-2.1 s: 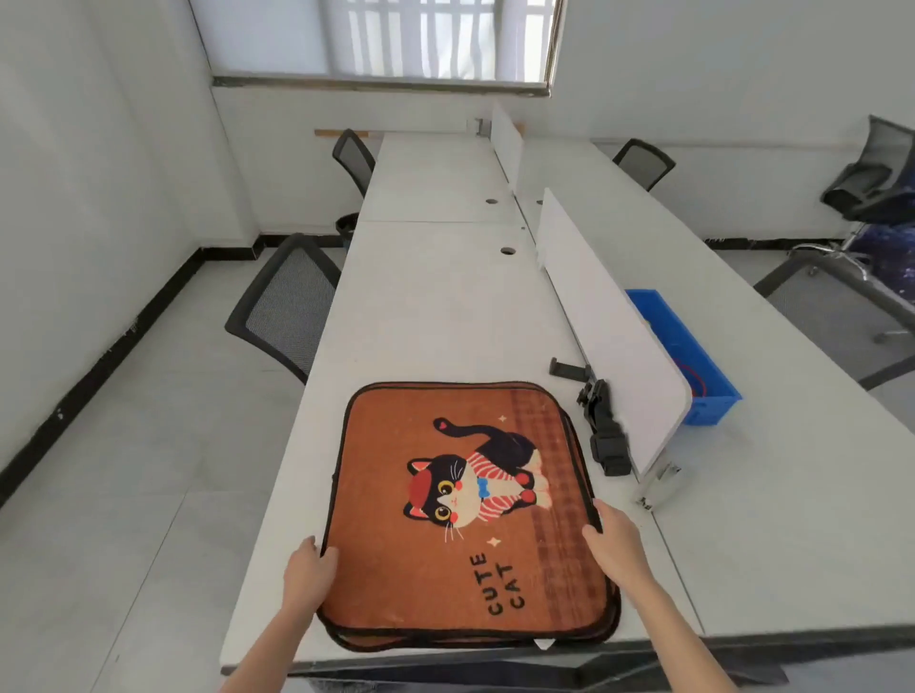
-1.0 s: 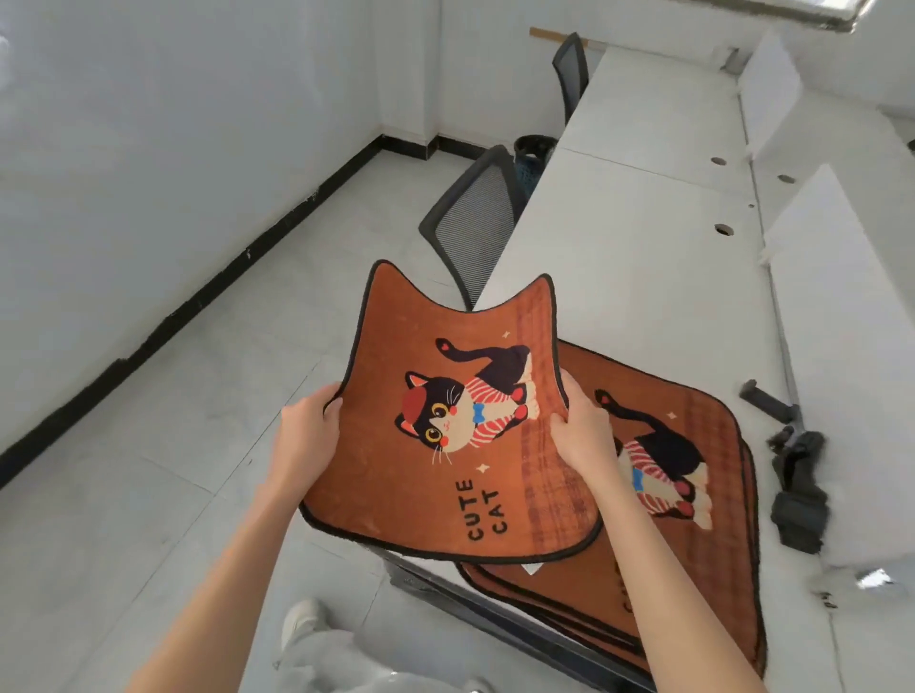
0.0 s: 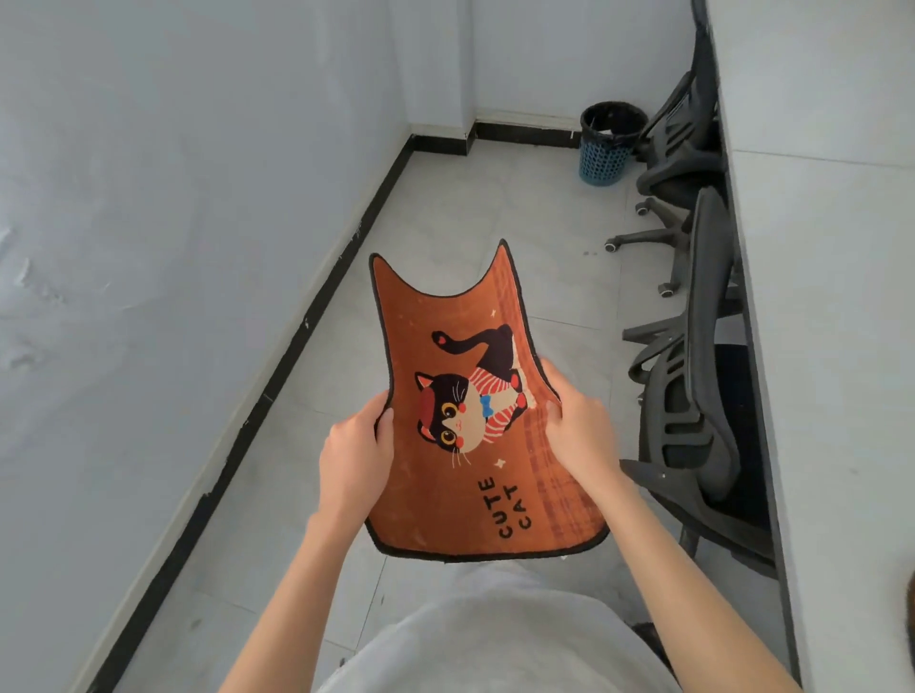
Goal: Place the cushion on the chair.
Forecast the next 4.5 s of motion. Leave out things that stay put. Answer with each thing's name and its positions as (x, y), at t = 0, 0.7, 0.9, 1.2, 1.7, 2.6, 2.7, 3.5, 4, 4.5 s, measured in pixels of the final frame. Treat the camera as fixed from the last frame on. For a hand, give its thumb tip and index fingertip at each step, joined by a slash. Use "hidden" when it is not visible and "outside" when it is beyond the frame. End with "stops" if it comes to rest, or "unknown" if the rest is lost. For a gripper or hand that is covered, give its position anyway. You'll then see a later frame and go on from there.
orange cat-print cushion: (469, 414) (520, 161) (576, 140) (683, 94) (828, 81) (814, 142) stops
black mesh office chair: (686, 129) (686, 129) (686, 129) (686, 129) (686, 129) (686, 129) (686, 129) (679, 71) (637, 88) (577, 100)
left hand: (384, 406)/(397, 397) (480, 111)/(488, 116) (546, 86)/(555, 91) (662, 35)/(672, 39) outside (783, 2)/(790, 1) outside outside/(694, 3) outside outside/(558, 0)
right hand: (551, 396)/(538, 350) (568, 143)/(572, 122) (618, 116)/(631, 102) (733, 75)/(747, 54) (862, 77)/(894, 67) (764, 78)/(759, 81) (731, 68)/(723, 79) (691, 53)/(690, 55) (634, 40)/(636, 50) (561, 41)/(562, 49)

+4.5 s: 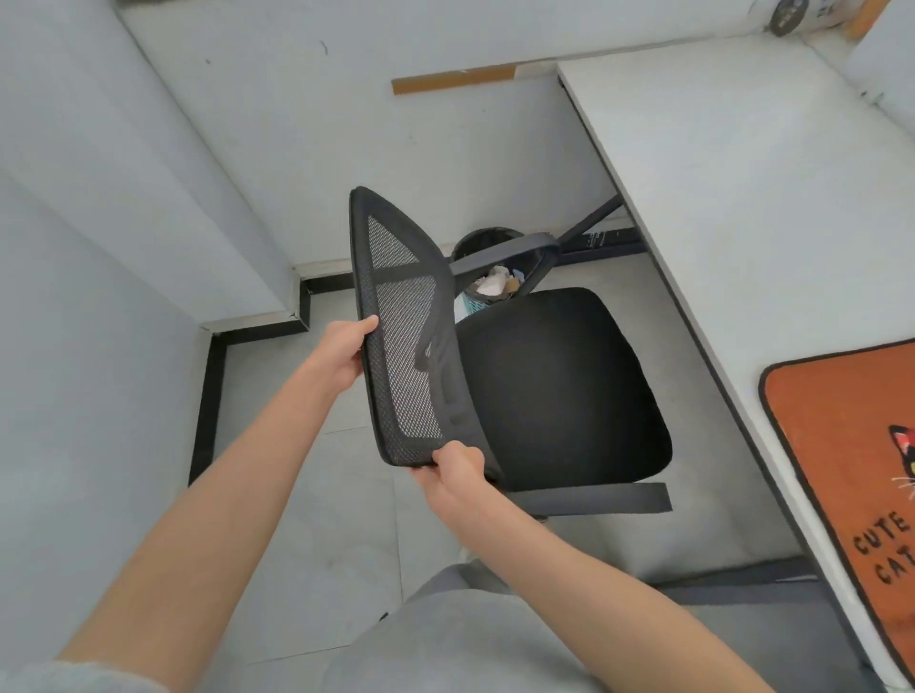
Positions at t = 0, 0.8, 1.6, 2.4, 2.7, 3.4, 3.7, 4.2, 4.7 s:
orange cat-print cushion: (872, 479) (872, 479) outside (684, 331) (566, 360) (524, 379) (523, 379) (526, 378) (566, 385)
black mesh office chair: (472, 379) (440, 385) stops
left hand: (379, 322)/(389, 327) (608, 339)/(614, 316) (857, 385)/(830, 343) (606, 298)/(595, 288) (502, 354)/(493, 350) (523, 452)/(506, 425) (513, 472)/(508, 459) (529, 448)/(515, 434) (624, 425)/(630, 412)
right hand: (438, 462)/(440, 441) (708, 483)/(718, 470) outside (808, 306)/(806, 278) (617, 318)/(626, 297) (605, 414)/(616, 398) (612, 432)/(624, 418) (623, 420)/(624, 409) (748, 468)/(738, 443)

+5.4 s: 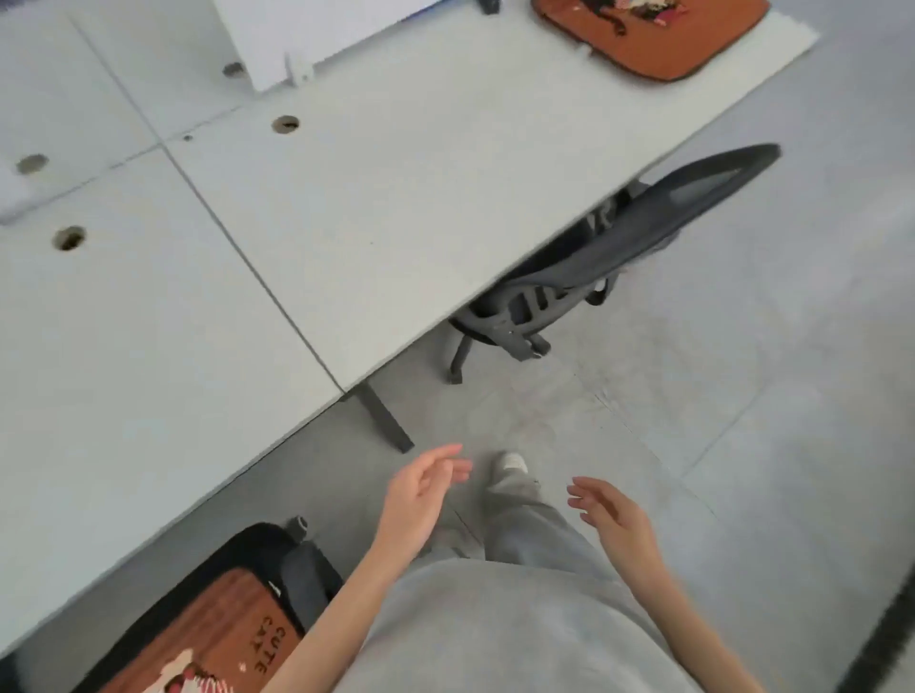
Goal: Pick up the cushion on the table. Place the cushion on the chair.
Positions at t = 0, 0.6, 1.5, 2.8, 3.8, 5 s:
orange cat-print cushion: (650, 21) (650, 21) (650, 21) (650, 21) (636, 7) outside
left hand: (446, 464)/(464, 453) (761, 337)/(779, 337) outside outside (721, 1)/(730, 21) outside
right hand: (586, 500)/(568, 485) outside/(912, 382) outside outside outside outside

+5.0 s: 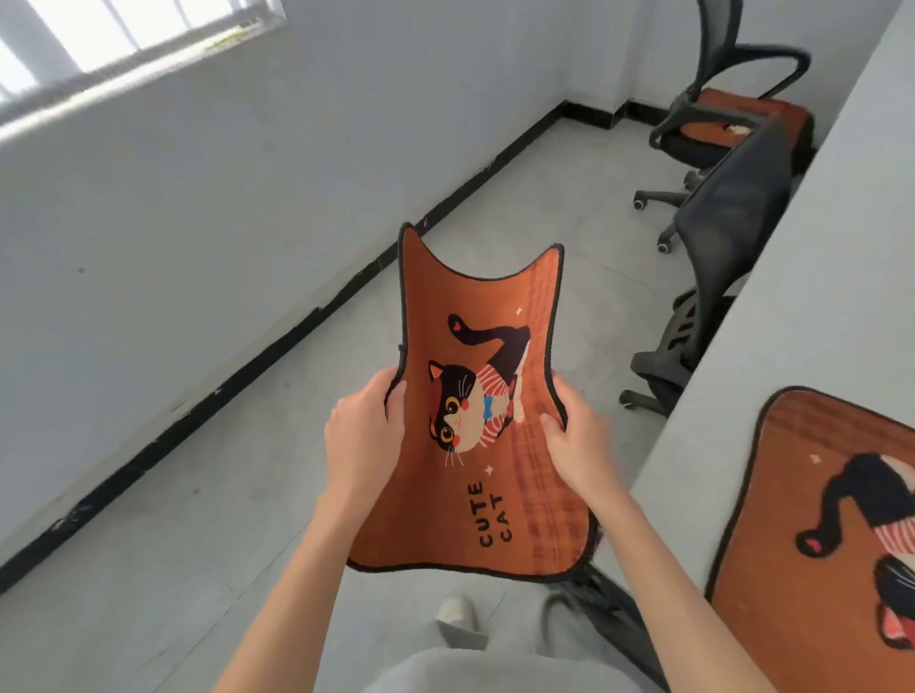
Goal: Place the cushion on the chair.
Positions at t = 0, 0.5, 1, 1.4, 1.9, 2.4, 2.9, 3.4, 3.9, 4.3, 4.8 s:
orange cat-print cushion: (472, 414) (476, 293) (554, 172) (660, 100) (824, 78) outside (908, 192) outside stops
black mesh office chair: (715, 272) (715, 272) (715, 272) (715, 272) (715, 272) (715, 272) (715, 272) (697, 265) (690, 295) (662, 284) (588, 260)
left hand: (397, 375)/(399, 374) (417, 228)/(420, 234) (519, 103)/(519, 114) (648, 25)/(644, 39) outside outside outside (859, 107)/(863, 125) (743, 129)/(750, 150) (705, 119)/(708, 140) (619, 91)/(616, 122)
right hand: (547, 412)/(546, 367) (534, 280)/(538, 253) (604, 155)/(609, 138) (701, 68)/(708, 53) (875, 36)/(897, 23) outside (900, 174)/(891, 192) (768, 110)/(760, 122) (728, 163)/(727, 172) (684, 161)/(688, 151) (584, 135)/(581, 141)

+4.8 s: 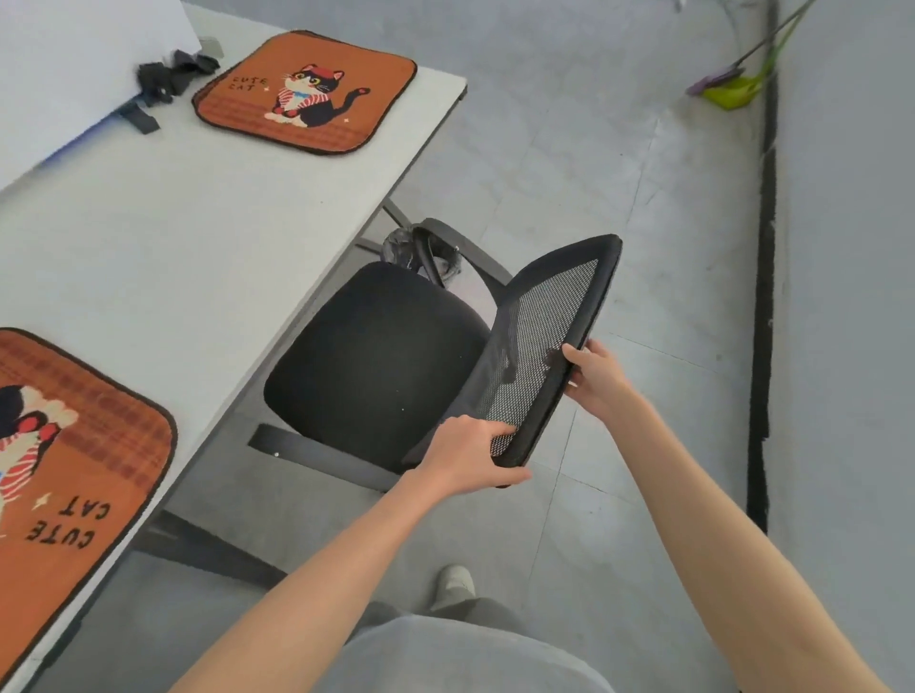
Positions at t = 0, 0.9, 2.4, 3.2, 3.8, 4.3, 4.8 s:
orange cat-print cushion: (50, 472) (50, 472) (111, 439) (443, 350) (448, 372) (447, 368) (439, 355)
black mesh office chair: (479, 372) (545, 388) stops
left hand: (534, 469)/(515, 423) (593, 447)/(590, 428) outside (379, 366)/(377, 355) (400, 346)/(393, 330) (391, 320)/(383, 322) (412, 409)/(412, 414)
right hand: (560, 351)/(559, 339) (698, 371)/(721, 352) (191, 358)/(204, 355) (505, 294)/(504, 282) (498, 414)/(512, 416) (513, 399)/(517, 399) (505, 308)/(507, 290)

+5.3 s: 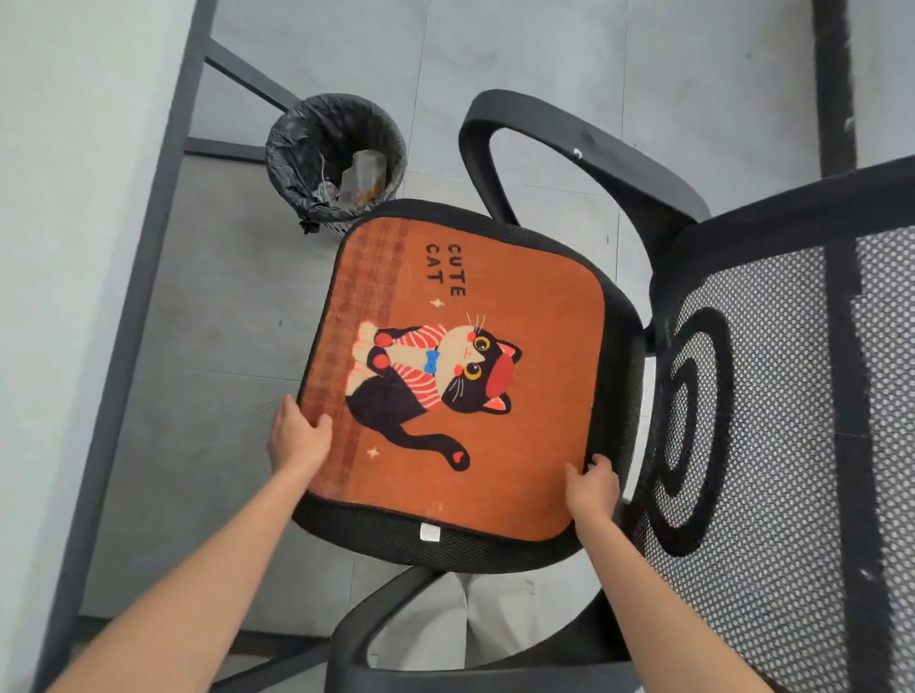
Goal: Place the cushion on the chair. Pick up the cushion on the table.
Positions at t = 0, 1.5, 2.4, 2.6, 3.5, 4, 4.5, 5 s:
left hand: (324, 417)/(289, 400) outside outside outside outside outside outside outside
right hand: (568, 465)/(596, 459) outside outside outside outside outside outside outside

